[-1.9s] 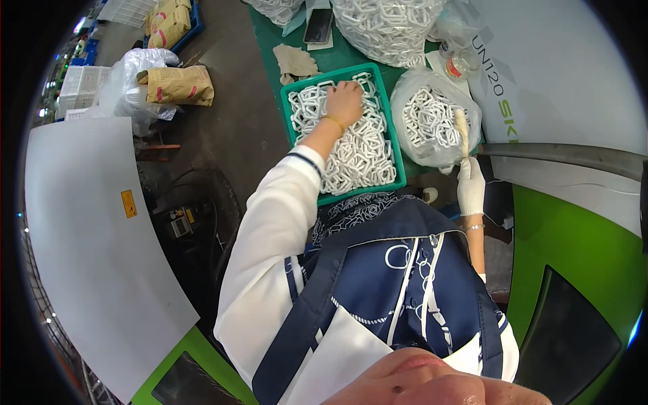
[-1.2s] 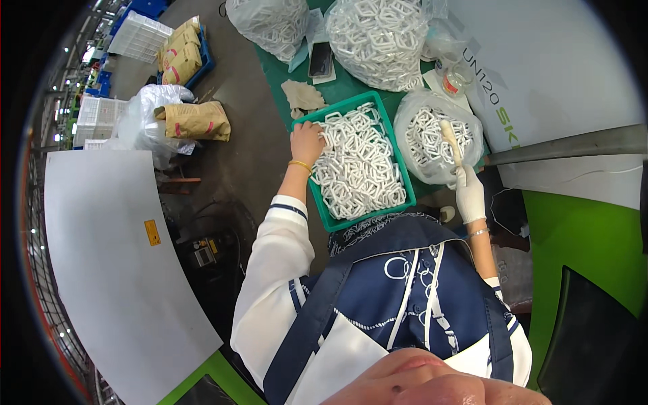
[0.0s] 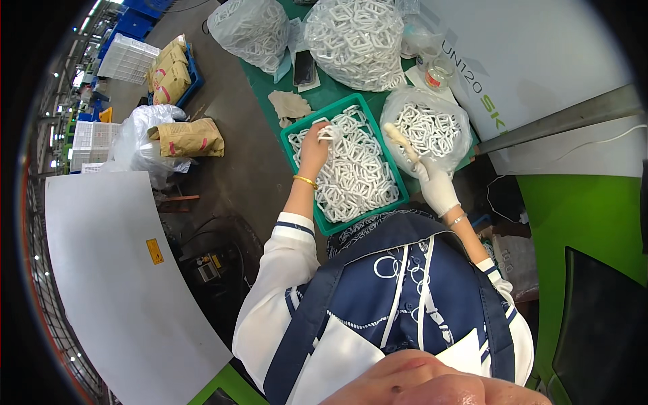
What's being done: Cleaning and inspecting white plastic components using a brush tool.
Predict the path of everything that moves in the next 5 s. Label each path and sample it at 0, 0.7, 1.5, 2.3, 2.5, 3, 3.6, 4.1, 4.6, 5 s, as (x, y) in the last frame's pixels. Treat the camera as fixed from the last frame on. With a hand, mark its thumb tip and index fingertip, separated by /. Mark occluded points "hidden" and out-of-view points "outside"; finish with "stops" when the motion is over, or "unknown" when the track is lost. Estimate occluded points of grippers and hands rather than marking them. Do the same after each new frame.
cream cloth-wrapped brush tool: (403, 144) (406, 122) (431, 120) (469, 106) (470, 106) (425, 127) (496, 137) (467, 135) (472, 123) (477, 137)
bunch of white plastic links: (328, 133) (396, 147) (387, 131) (414, 139) (417, 141) (409, 144) (401, 104) hidden hidden hidden
left hand: (325, 138)/(329, 126) (395, 130)/(402, 124) (393, 124)/(408, 117) (425, 135)/(435, 114) (427, 140)/(435, 113) (424, 142)/(428, 110) (404, 99)/(402, 74) (402, 116)/(393, 91) (406, 96)/(400, 101) (421, 128)/(421, 114)
right hand: (419, 164)/(419, 163) (400, 168)/(417, 129) (431, 156)/(429, 152) (432, 149)/(449, 139) (435, 150)/(452, 142) (423, 166)/(435, 160) (487, 163)/(479, 167) (453, 146)/(453, 151) (464, 141)/(466, 143) (467, 154)/(471, 158)

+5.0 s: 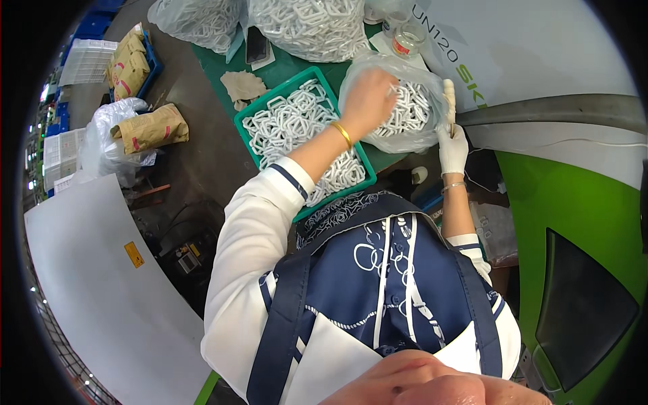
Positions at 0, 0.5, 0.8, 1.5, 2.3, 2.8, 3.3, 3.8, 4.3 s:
cream cloth-wrapped brush tool: (451, 106) (444, 102) (447, 107) (439, 112) (432, 113) (426, 116) (422, 116) stops
bunch of white plastic links: hidden hidden hidden hidden hidden (321, 124) (314, 130) (323, 126) (315, 110)
left hand: (388, 99)/(388, 84) (403, 123)/(413, 104) (388, 105)/(394, 88) (314, 133)/(315, 116) (294, 108)/(298, 94) (321, 130)/(325, 118) (311, 136)/(312, 126) (320, 134)/(325, 125) (304, 112)/(308, 104)
right hand: (440, 125)/(445, 128) (435, 122)/(440, 125) (439, 124)/(446, 126) (442, 135)/(446, 133) (435, 138)/(439, 134) (430, 142)/(434, 138) stops

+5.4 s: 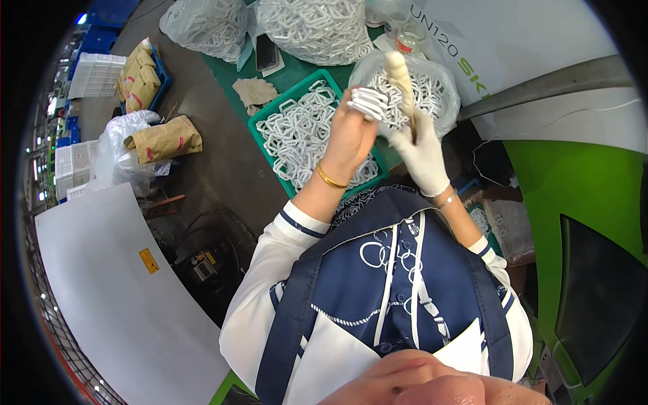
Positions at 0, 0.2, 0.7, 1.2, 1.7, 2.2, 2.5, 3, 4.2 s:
cream cloth-wrapped brush tool: (403, 86) (394, 77) (385, 102) (418, 71) (422, 76) (436, 75) (439, 88) (471, 95) (431, 100)
bunch of white plastic links: (368, 103) (384, 109) (364, 102) (378, 114) (387, 111) (388, 109) (383, 107) hidden hidden
left hand: (368, 103)/(365, 92) (384, 110)/(386, 97) (370, 93)/(377, 87) (383, 100)/(400, 92) (391, 107)/(404, 93) (389, 108)/(398, 88) (381, 103)/(389, 85) (373, 105)/(368, 78) (326, 97)/(320, 93)
right hand: (393, 131)/(401, 112) (386, 124)/(397, 107) (406, 132)/(406, 128) (405, 118)/(412, 113) (408, 119)/(416, 110) (416, 117)/(425, 113) (445, 120)/(440, 122) (471, 126)/(463, 126) (441, 129)/(436, 131)

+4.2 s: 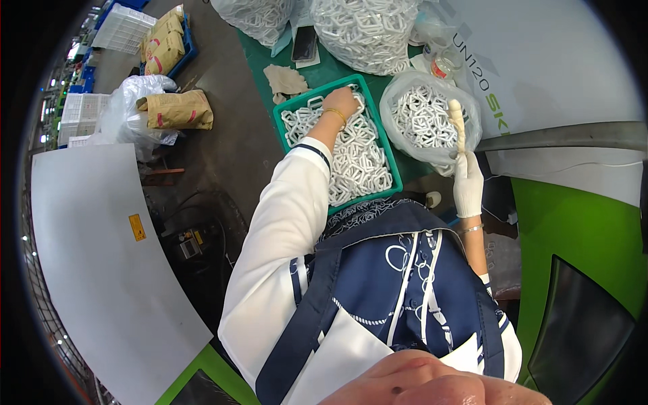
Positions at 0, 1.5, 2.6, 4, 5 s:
cream cloth-wrapped brush tool: (459, 126) (426, 104) (417, 111) (444, 117) (481, 118)
bunch of white plastic links: (356, 98) (404, 136) (418, 126) (406, 122) (415, 104)
left hand: (354, 100)/(349, 95) (409, 143)/(418, 120) (414, 128)/(420, 119) (404, 114)/(416, 102) (409, 103)/(416, 84)
right hand: (462, 154)/(457, 155) (420, 140)/(417, 134) (420, 145)/(422, 138) (445, 151)/(441, 154) (478, 149)/(470, 150)

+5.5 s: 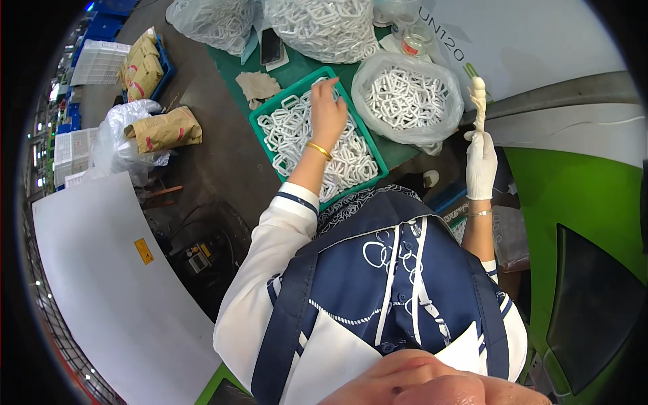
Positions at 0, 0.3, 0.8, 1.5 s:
cream cloth-wrapped brush tool: (479, 104) (466, 103) (457, 98) (451, 98)
left hand: (344, 101)/(339, 82) (337, 136)/(336, 124) (348, 125)/(346, 114) (341, 117)/(342, 108)
right hand: (477, 133)/(467, 136) (467, 131)/(459, 136) (459, 127)/(453, 132) (454, 128)/(448, 132)

